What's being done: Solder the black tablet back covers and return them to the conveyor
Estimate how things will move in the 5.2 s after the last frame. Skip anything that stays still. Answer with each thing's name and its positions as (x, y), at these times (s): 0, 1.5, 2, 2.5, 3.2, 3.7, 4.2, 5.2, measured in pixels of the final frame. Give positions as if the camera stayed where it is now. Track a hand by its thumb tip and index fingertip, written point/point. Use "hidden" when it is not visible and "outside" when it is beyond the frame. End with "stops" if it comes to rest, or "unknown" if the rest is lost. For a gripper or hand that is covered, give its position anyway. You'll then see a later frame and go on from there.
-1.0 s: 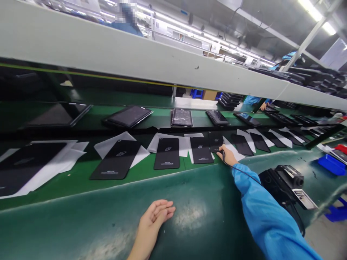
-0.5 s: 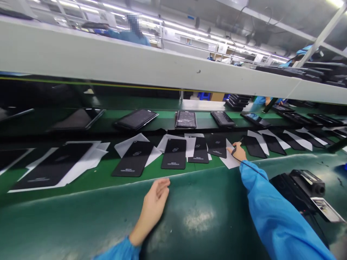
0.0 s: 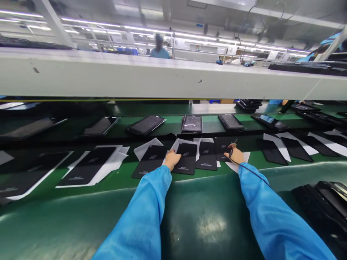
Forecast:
soldering iron: (233, 148) (241, 150) (230, 147) (237, 146) (254, 150) (260, 148) (238, 148) (249, 150)
black tablet back cover: (185, 158) hidden (208, 147) (206, 148) (221, 149) (232, 152) (228, 152) (237, 147)
black tablet back cover: (207, 155) (207, 155) (207, 155) (207, 155) hidden hidden hidden (287, 157)
black tablet back cover: (223, 148) (223, 148) (223, 148) (223, 148) (240, 147) (252, 147) (280, 143) (280, 143)
white paper sheet: (183, 143) hidden (221, 161) (219, 151) (207, 147) (207, 147) (213, 142) (224, 137)
right hand: (226, 152)/(230, 148) (236, 152)/(236, 149) (227, 149)/(227, 146) (232, 149)/(233, 148) (248, 149)/(252, 149) (252, 149)/(254, 148) (234, 153)/(234, 150) (243, 153)/(243, 150)

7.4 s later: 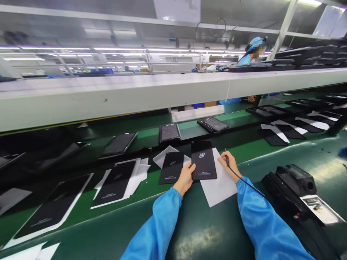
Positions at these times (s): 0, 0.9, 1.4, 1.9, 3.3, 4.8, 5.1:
soldering iron: (227, 160) (195, 148) (193, 155) (197, 156) (172, 180) (181, 165) (180, 193)
black tablet back cover: (203, 160) (177, 163) (182, 165) (184, 166) outside stops
black tablet back cover: (115, 182) (115, 182) (115, 182) (115, 182) (115, 182) (133, 183) outside
white paper sheet: (219, 184) (187, 166) (175, 183) (179, 184) hidden hidden hidden
left hand: (199, 162)/(197, 164) (174, 164)/(173, 165) (172, 162)/(171, 163) unknown
right hand: (220, 158)/(222, 158) (186, 151)/(189, 150) (186, 158)/(189, 156) (189, 156)/(192, 155) (165, 190)/(166, 188) (177, 166)/(180, 166) (172, 197)/(179, 197)

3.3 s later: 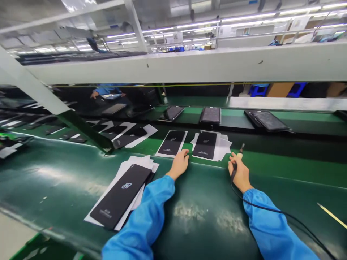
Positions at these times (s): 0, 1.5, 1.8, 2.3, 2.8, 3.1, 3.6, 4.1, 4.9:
soldering iron: (238, 159) (262, 149) (254, 174) (261, 179) (274, 178) (260, 178) (243, 191) (228, 196) (229, 196)
black tablet back cover: (205, 144) (221, 146) (207, 191) (210, 190) (207, 189) (206, 185) (208, 182) (207, 179) (208, 179)
left hand: (186, 158)/(188, 153) (192, 157)/(193, 153) (203, 170)/(204, 171) (204, 181)/(204, 179) (205, 186)/(203, 181) stops
right hand: (230, 164)/(230, 163) (257, 148)/(258, 150) (245, 173)/(249, 177) (249, 180)/(249, 174) (277, 184)/(269, 165) (261, 176)/(255, 171) (237, 188)/(237, 186) (223, 197)/(219, 193) (223, 196)/(221, 191)

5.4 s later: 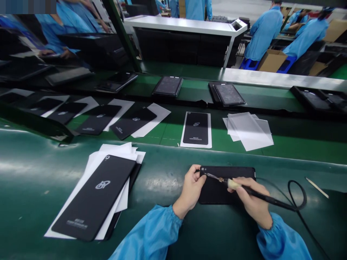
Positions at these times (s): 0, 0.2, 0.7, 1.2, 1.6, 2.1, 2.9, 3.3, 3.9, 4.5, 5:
soldering iron: (242, 188) (244, 182) (240, 180) (239, 179) (240, 182) (236, 181) (235, 195) (233, 194) (244, 164) (307, 125) (233, 135)
black tablet back cover: (227, 185) (226, 185) (226, 186) (226, 186) (227, 186) (228, 186) (231, 185) (232, 185) (233, 190) (286, 132) (299, 138)
black tablet back cover: (196, 129) (196, 129) (196, 129) (196, 129) (196, 129) (196, 129) (196, 129) (196, 129) (196, 129) (196, 129) (235, 126)
left hand: (209, 175)/(204, 171) (210, 175)/(204, 171) (211, 175)/(205, 172) (210, 177)/(205, 172) (211, 176)/(205, 172) (210, 176)/(204, 172) (210, 175)/(204, 171) (210, 175)/(204, 171) (212, 176)/(207, 172) (215, 177)/(211, 174) (214, 178)/(211, 176)
right hand: (235, 186)/(231, 182) (237, 179)/(233, 177) (232, 176)/(229, 176) (231, 176)/(229, 177) (232, 178)/(229, 179) (230, 178)/(226, 177) (232, 191)/(228, 186) (229, 190)/(226, 186) (235, 171)/(231, 168) (293, 123)/(295, 122) (218, 140)/(226, 137)

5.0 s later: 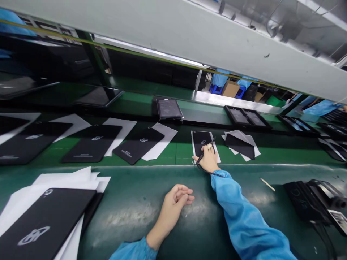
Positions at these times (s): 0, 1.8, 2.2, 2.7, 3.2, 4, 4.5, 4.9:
soldering iron: (206, 149) hidden (214, 198) (210, 198) (216, 195) (211, 188) stops
black tablet back cover: (203, 142) (193, 205) (196, 196) (196, 196) (196, 201) (198, 196) stops
left hand: (191, 193)/(187, 192) (186, 194)/(180, 189) stops

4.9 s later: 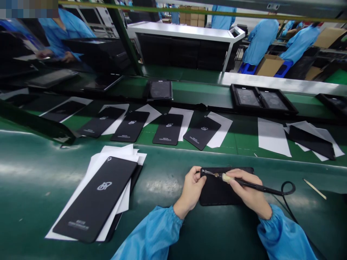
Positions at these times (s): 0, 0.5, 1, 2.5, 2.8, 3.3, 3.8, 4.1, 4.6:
soldering iron: (236, 180) (241, 188) (236, 190) (297, 130) (240, 136) (234, 140) (235, 136) (283, 136) (267, 166)
black tablet back cover: (227, 186) (228, 185) (228, 186) (272, 136) (275, 135) stops
black tablet back cover: (202, 132) (202, 132) (202, 132) (202, 132) (224, 132) (230, 128) (238, 129) (268, 129) (235, 188)
right hand: (229, 179)/(226, 179) (235, 184)/(234, 183) (233, 186)/(228, 185) (288, 131)/(282, 129) (233, 136)/(235, 132) (226, 142)/(227, 137) (224, 137)/(231, 135) (277, 135)/(273, 132) (259, 162)/(255, 162)

